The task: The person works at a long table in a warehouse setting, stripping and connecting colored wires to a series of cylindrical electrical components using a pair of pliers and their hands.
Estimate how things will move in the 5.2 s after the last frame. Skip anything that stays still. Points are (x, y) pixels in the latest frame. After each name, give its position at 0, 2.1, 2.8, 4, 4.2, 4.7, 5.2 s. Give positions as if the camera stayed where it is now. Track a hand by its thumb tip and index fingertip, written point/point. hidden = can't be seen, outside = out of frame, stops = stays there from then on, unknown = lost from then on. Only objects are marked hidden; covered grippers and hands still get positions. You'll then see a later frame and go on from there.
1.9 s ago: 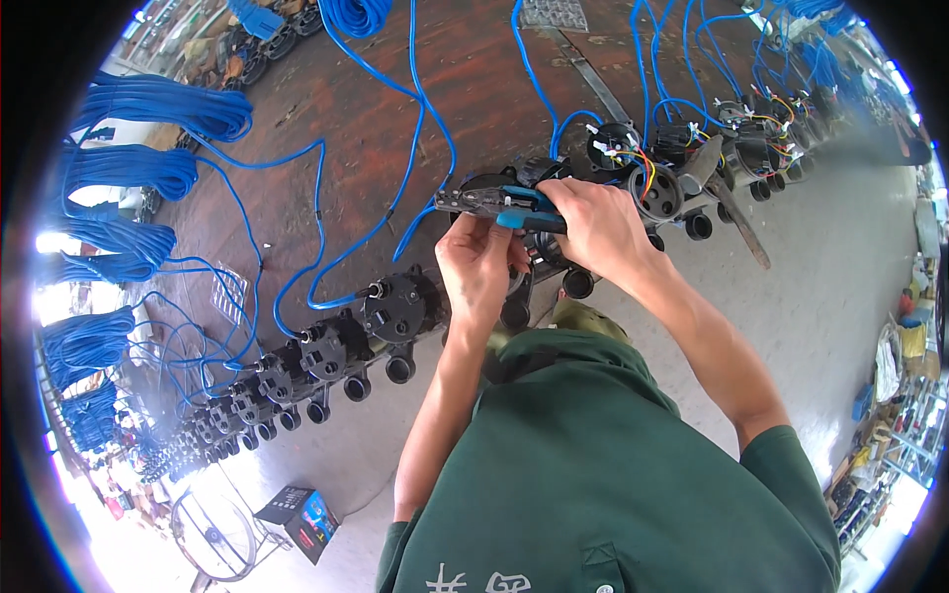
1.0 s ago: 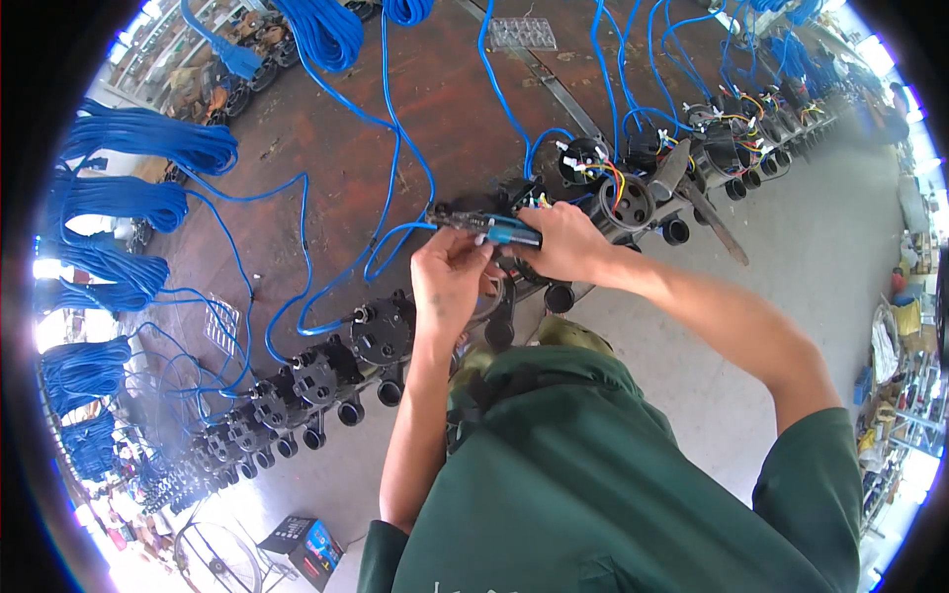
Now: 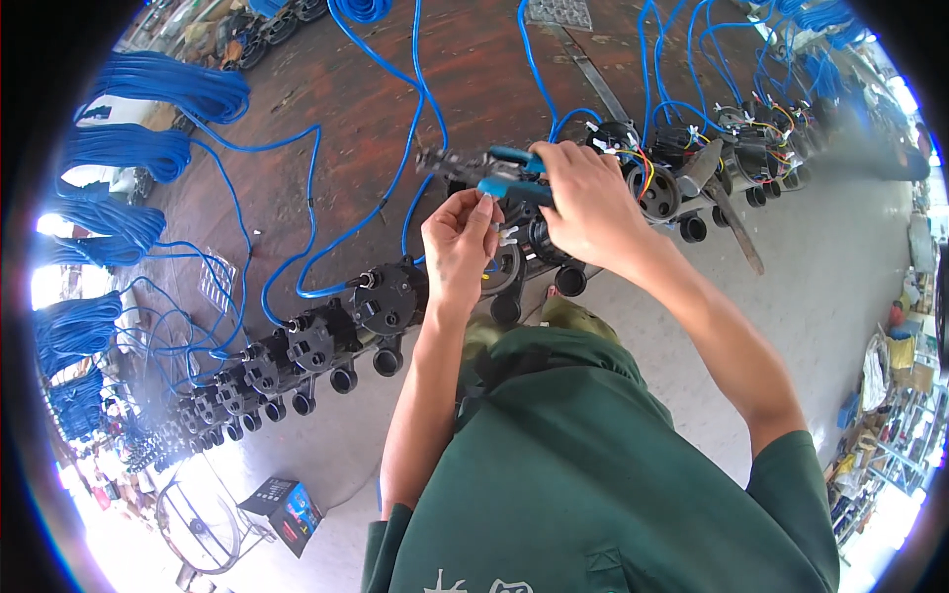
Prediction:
teal-handled pliers: (489, 172) (596, 155) (558, 213) (781, 333) (813, 291) (860, 209) (878, 155)
left hand: (488, 197)/(495, 201) (484, 195)/(492, 192) (496, 242)/(484, 213) (844, 272)/(839, 270) (867, 231)/(864, 229) (904, 238)/(902, 237) (894, 172)/(893, 173)
right hand: (544, 201)/(543, 156) (588, 202)/(607, 184) (565, 252)/(610, 219) (794, 303)/(787, 304) (800, 322)/(794, 326) (818, 312)/(813, 318) (880, 160)/(882, 163)

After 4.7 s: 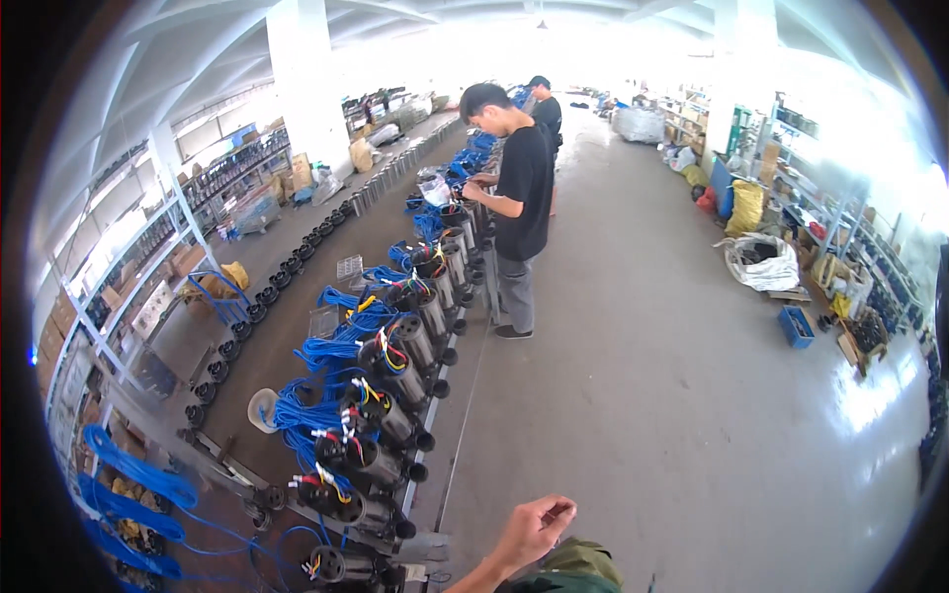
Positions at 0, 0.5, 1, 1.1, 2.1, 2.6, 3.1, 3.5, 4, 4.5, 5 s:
teal-handled pliers: (517, 468) (481, 279) (448, 246) stops
left hand: (570, 513)/(570, 509) (478, 325)/(482, 326) (433, 259)/(433, 261) (428, 254)/(427, 255) (435, 259)/(435, 255) (416, 265)/(412, 256) (444, 263)/(440, 255) (449, 273)/(442, 265) (446, 268)/(444, 269) stops
right hand: (629, 584)/outside (484, 289)/(494, 276) (457, 253)/(453, 236) (454, 258)/(451, 256) (452, 264)/(455, 260) (449, 261)/(452, 257) (455, 265)/(450, 263) (451, 263)/(448, 267) (449, 262)/(445, 265) (451, 261)/(448, 265) (443, 245)/(445, 245)

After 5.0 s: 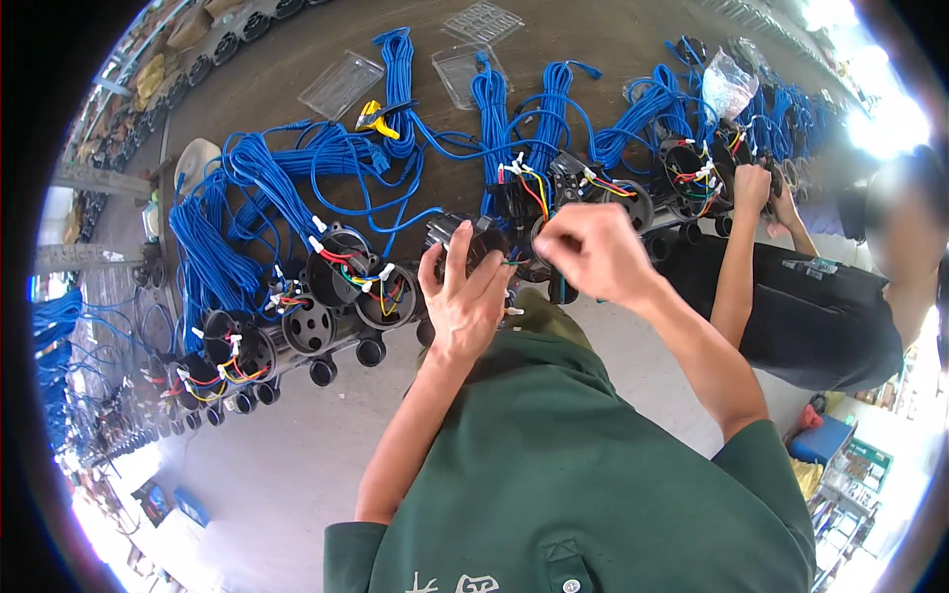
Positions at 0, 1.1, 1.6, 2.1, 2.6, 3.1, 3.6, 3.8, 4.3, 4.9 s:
black pump cap with wires: (472, 242) (472, 243) (473, 245) (474, 243) (474, 235) (477, 239) (475, 241) (475, 243) (478, 242) (457, 263)
left hand: (505, 270)/(500, 268) (501, 278)/(492, 271) (499, 273)/(497, 260) (497, 276)/(504, 260) (496, 273)/(504, 258) (503, 275)/(504, 267) (501, 279)/(508, 265) (503, 281)/(509, 266) (505, 278)/(510, 263) (487, 318)/(478, 304)
right hand: (541, 244)/(549, 242) (523, 270)/(519, 257) (525, 263)/(524, 257) (524, 263)/(527, 262) (552, 267)/(529, 248) (532, 261)/(530, 274) (532, 277)/(531, 265) (536, 275)/(538, 275) (532, 268)/(534, 272) (734, 78)/(735, 80)

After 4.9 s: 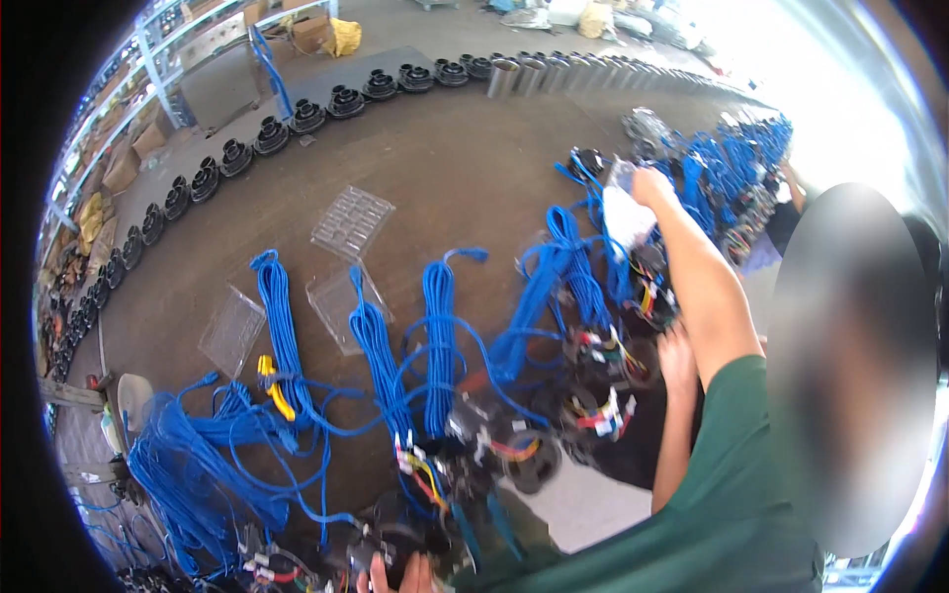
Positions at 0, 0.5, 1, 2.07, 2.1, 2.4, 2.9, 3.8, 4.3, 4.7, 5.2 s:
teal-handled pliers: (474, 511) (474, 511) (474, 511) (474, 511) (474, 511) (474, 511) (474, 511) (474, 511) (475, 492) (436, 544) (419, 551)
black pump cap with wires: (385, 549) (384, 551) (384, 552) (396, 557) (396, 557) (399, 555) (398, 556) (400, 557) (407, 562) (400, 558) (380, 549)
left hand: (427, 583)/(418, 568) (421, 592)/(419, 580) (413, 578)/(408, 555) (421, 552)/(423, 546) (421, 552)/(423, 547) (422, 555)/(425, 549) (421, 556)/(424, 549) (415, 551)/(420, 550) (424, 553)/(429, 548) (415, 554)/(420, 550) (393, 555)/(397, 551)
right hand: (632, 186)/(633, 186) (621, 188)/(618, 190) (609, 150)/(613, 151) (462, 550)/(467, 549) (462, 549)/(465, 547) (460, 549)/(460, 545) (462, 549)/(459, 546) (428, 539)/(446, 541) (472, 528)/(511, 495) (438, 562)/(456, 537) (431, 564)/(445, 539)

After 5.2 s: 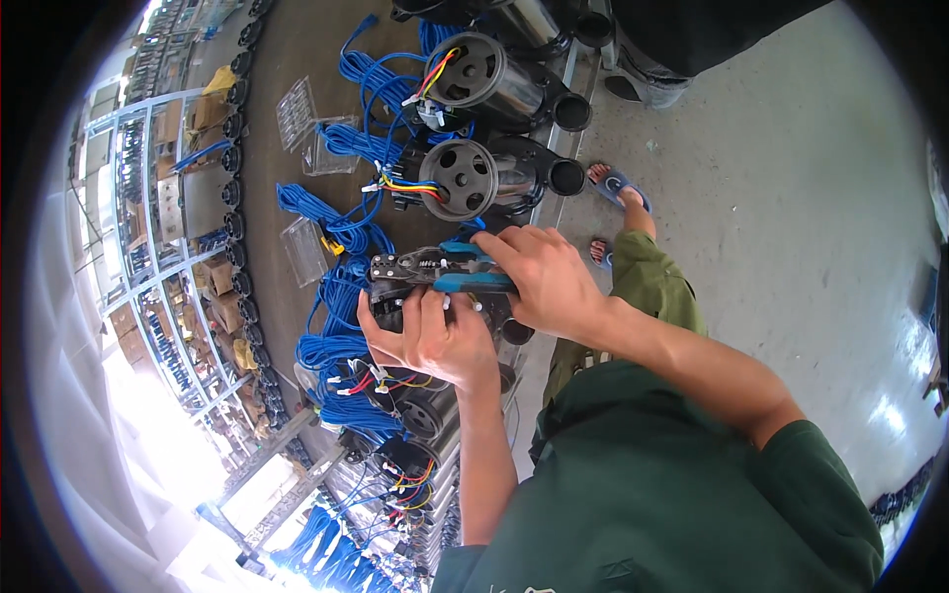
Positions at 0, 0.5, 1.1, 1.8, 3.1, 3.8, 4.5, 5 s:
teal-handled pliers: (448, 271) (446, 267) (444, 270) (448, 271) (473, 263) (479, 262) (394, 185) (514, 272)
black pump cap with wires: (412, 296) (411, 296) (408, 298) (409, 300) (377, 336) stops
left hand: (451, 300)/(443, 290) (451, 293)/(442, 285) (451, 289)/(444, 287) (447, 289)/(439, 286) (541, 241)/(536, 242) (538, 268)/(525, 249) (481, 367)/(497, 356) outside
right hand: (496, 286)/(484, 242) (507, 276)/(479, 237) (509, 284)/(482, 244) (499, 280)/(488, 256) (518, 286)/(505, 272) (532, 279)/(512, 259) (438, 238)/(440, 229) (535, 290)/(538, 282)

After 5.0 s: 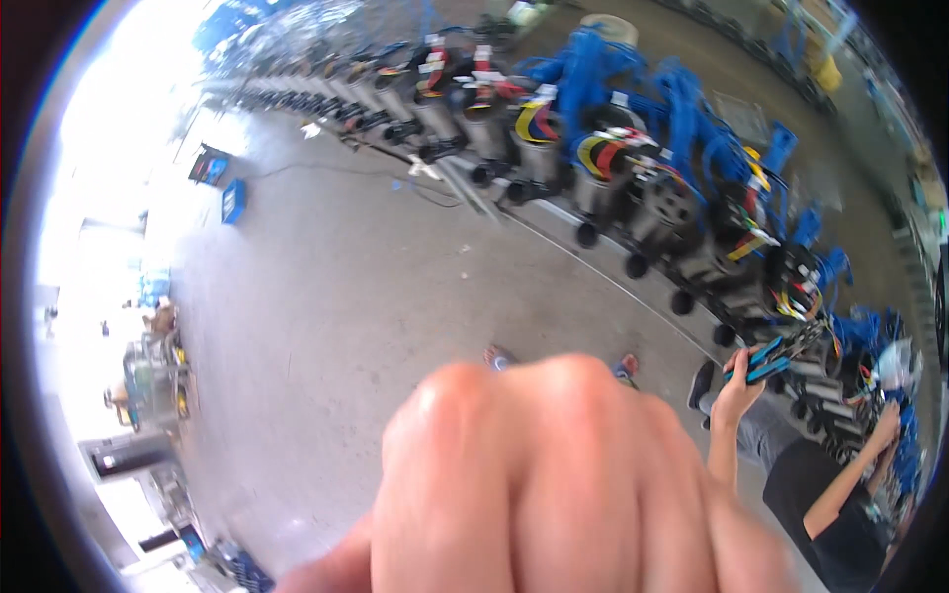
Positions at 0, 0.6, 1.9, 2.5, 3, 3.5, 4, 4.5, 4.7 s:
teal-handled pliers: (774, 356) (475, 215) (245, 72) stops
hammer: hidden hidden (264, 77) (273, 91) (212, 124) (228, 109) (234, 115) (221, 100) (236, 96)
left hand: outside (139, 241)/(170, 237) (209, 175)/(211, 176) (233, 107)/(235, 107) (256, 95)/(257, 81) (253, 93)/(254, 81) (250, 92)/(255, 79) (242, 89)/(248, 77) (227, 77)/(229, 72)
right hand: (742, 350)/(743, 352) (470, 250)/(477, 252) (246, 81)/(254, 68) (262, 93)/(263, 97) (218, 113)/(215, 119) (232, 96)/(229, 102) (239, 103)/(234, 108) (224, 88)/(222, 95) (237, 83)/(237, 89)

